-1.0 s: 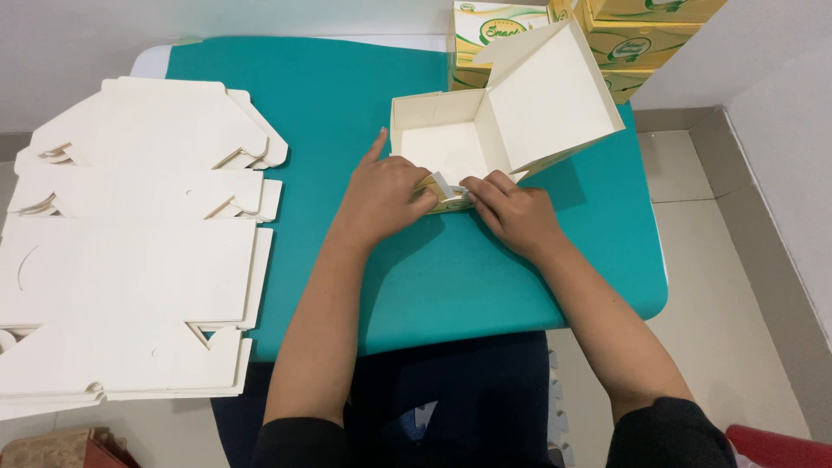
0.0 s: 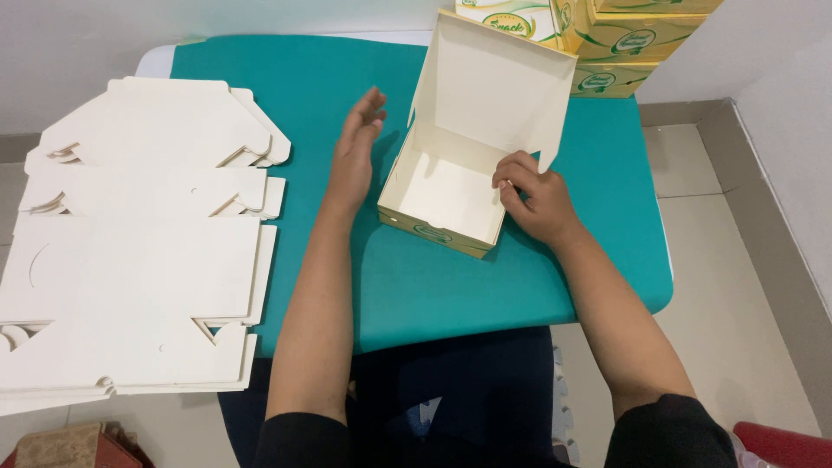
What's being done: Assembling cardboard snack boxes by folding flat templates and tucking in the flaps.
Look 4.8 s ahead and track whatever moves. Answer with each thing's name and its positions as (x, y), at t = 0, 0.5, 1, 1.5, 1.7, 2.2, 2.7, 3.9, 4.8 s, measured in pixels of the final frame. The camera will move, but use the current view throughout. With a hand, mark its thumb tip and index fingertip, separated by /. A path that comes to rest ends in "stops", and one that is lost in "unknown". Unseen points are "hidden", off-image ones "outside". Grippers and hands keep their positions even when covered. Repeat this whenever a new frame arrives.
yellow and white cardboard snack box: (452, 186) (457, 170) (466, 168) (475, 167) (475, 167) (473, 169) (473, 169) (467, 155) (463, 148)
left hand: (374, 126)/(378, 93) (379, 126)/(394, 90) (431, 152)/(403, 91) (426, 165)/(420, 102) (425, 163)/(421, 103) (421, 167)/(423, 103) (413, 164)/(420, 105) (404, 160)/(424, 107) (435, 158)/(425, 124)
right hand: (503, 187)/(498, 187) (530, 150)/(524, 113) (554, 150)/(517, 124) (548, 156)/(546, 134) (550, 154)/(546, 133) (543, 166)/(549, 129) (545, 167)/(549, 128) (523, 166)/(523, 129) (515, 164)/(492, 144)

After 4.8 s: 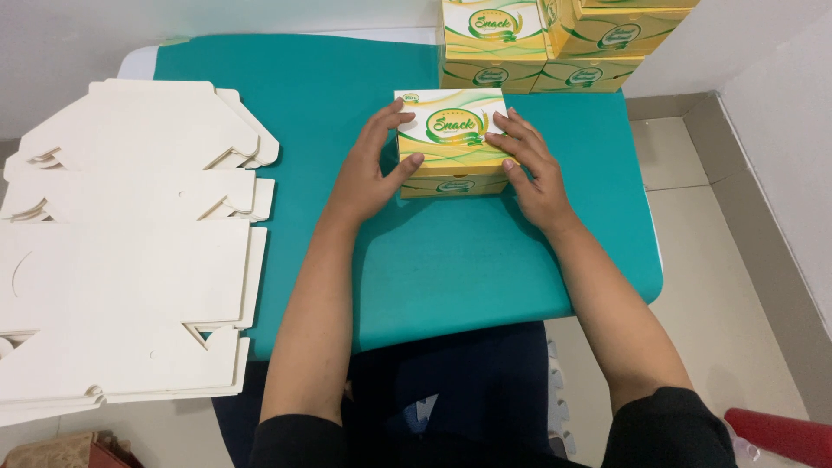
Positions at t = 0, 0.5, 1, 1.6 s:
left hand: (426, 153)/(415, 118) (439, 175)/(419, 124) (422, 162)/(384, 99) (374, 109)/(376, 120)
right hand: (505, 158)/(482, 137) (504, 162)/(485, 138) (508, 153)/(511, 106) (497, 179)/(510, 141)

